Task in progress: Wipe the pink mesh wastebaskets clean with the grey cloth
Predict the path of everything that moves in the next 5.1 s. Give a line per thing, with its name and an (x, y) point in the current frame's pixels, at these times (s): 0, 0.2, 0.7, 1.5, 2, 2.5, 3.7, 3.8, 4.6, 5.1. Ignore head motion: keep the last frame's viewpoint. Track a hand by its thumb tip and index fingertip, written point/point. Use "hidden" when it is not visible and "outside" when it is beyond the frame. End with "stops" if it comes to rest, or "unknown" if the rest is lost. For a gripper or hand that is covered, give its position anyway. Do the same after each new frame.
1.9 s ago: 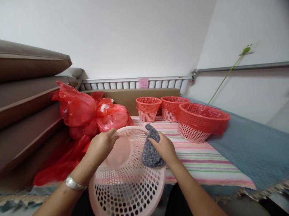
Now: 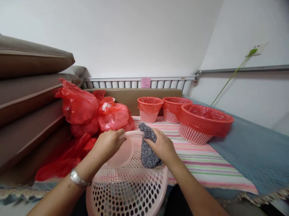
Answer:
large pink mesh wastebasket: (126, 172) (124, 170) (133, 170) (129, 176) (131, 173) (127, 173) (139, 149) (140, 149) (138, 147) (140, 147)
grey cloth: (149, 149) (154, 157) (157, 150) (165, 176) (152, 150) (159, 174) (140, 163) (139, 162) (132, 160) (133, 159)
left hand: (124, 138)/(121, 139) (119, 137)/(115, 139) (122, 135)/(118, 138) (119, 144)/(115, 146) (133, 139)/(130, 139) (122, 141)/(119, 143) (124, 167)/(126, 164) (124, 167)/(126, 164) (123, 162)/(125, 165) (124, 164)/(126, 167)
right hand: (146, 138)/(149, 130) (152, 144)/(155, 140) (152, 136)/(152, 128) (165, 156)/(168, 152) (151, 141)/(152, 132) (161, 158)/(163, 154) unknown

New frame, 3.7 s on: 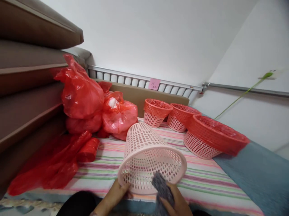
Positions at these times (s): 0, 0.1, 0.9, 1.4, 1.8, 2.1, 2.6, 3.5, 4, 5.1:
large pink mesh wastebasket: (149, 158) (149, 158) (148, 155) (150, 155) (150, 155) (150, 154) (151, 153) (153, 160) (154, 157) (153, 156)
grey cloth: (153, 177) (151, 176) (137, 169) (138, 168) (140, 165) (135, 181) (141, 158) (143, 168) (143, 163) (141, 170)
left hand: (132, 181)/(131, 174) (132, 180)/(131, 173) (130, 173)/(130, 176) (130, 175)/(130, 177) (130, 173)/(130, 176) (131, 174)/(132, 173) (128, 164)/(130, 165) (125, 164)/(126, 165) (133, 176)/(132, 189) (130, 166)/(129, 178)

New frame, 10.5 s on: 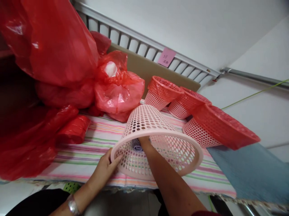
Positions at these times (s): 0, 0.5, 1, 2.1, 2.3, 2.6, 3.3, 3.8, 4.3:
large pink mesh wastebasket: (154, 143) (157, 145) (155, 144) (155, 145) (152, 142) (153, 144) (154, 148) stops
grey cloth: (137, 145) (131, 187) (137, 145) (136, 148) (136, 143) (130, 159) (137, 150) (132, 168) (129, 181)
left hand: (123, 155)/(122, 159) (127, 158)/(127, 170) (122, 155)/(123, 155) (119, 154)/(120, 152) (117, 153)/(119, 155) (118, 153)/(118, 156) (117, 154)/(119, 153) (117, 153)/(119, 151) (116, 150)/(117, 150)
right hand: (136, 126)/(137, 123) (134, 170)/(132, 163) (138, 127)/(137, 123) (135, 129)/(136, 125) (136, 124)/(137, 120) (130, 142)/(131, 137) (134, 132)/(135, 127) (130, 148)/(130, 142) (131, 157)/(131, 150)

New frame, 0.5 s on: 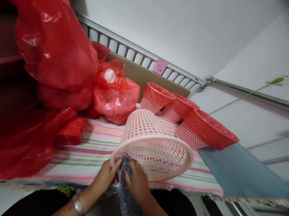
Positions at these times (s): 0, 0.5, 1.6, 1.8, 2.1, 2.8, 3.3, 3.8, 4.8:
grey cloth: (126, 187) (132, 147) (131, 149) (131, 145) (125, 160) (132, 152) (127, 169) (124, 181) (122, 189)
left hand: (122, 158)/(122, 170) (118, 155)/(118, 156) (115, 154)/(116, 152) (113, 154)/(114, 156) (114, 153)/(114, 157) (113, 154)/(114, 154) (113, 153)/(115, 152) (112, 151)/(113, 151) (119, 159)/(118, 170)
right hand: (129, 170)/(127, 164) (133, 130)/(132, 126) (131, 132)/(131, 128) (132, 127)/(133, 123) (126, 144)/(127, 139) (130, 135)/(131, 130) (126, 150)/(126, 144) (127, 158)/(126, 152) (125, 166)/(124, 161)

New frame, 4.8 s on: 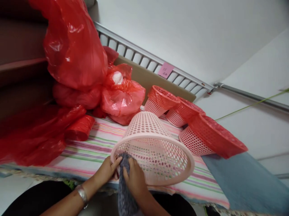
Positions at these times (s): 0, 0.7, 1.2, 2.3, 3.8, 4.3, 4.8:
grey cloth: (125, 187) (135, 147) (126, 192) (123, 191) (128, 188) (134, 158) (132, 173)
left hand: (123, 156)/(121, 167) (121, 150)/(122, 154) (120, 149)/(119, 156) (118, 150)/(119, 156) (123, 153)/(125, 147) (124, 162)/(127, 162) (125, 160)/(125, 162)
right hand: (128, 165)/(128, 159) (136, 130)/(137, 126) (126, 171)/(125, 165) (127, 171)/(125, 163) (130, 172)/(128, 165) (135, 139)/(135, 136) (132, 152)/(132, 146)

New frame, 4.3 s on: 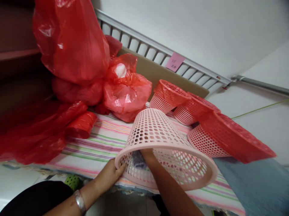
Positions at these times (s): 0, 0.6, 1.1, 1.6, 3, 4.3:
large pink mesh wastebasket: (162, 149) (161, 150) (163, 158) (159, 151) (160, 150) (162, 151)
grey cloth: (138, 159) (135, 175) (132, 177) (140, 151) hidden hidden
left hand: (127, 164)/(130, 164) (128, 161)/(128, 164) (125, 155)/(127, 154) (126, 159)/(125, 160) (127, 157)/(126, 162) (127, 160)/(130, 162)
right hand: (139, 139)/(139, 135) (136, 153)/(136, 146) (137, 156)/(137, 148) (139, 130)/(140, 127) unknown

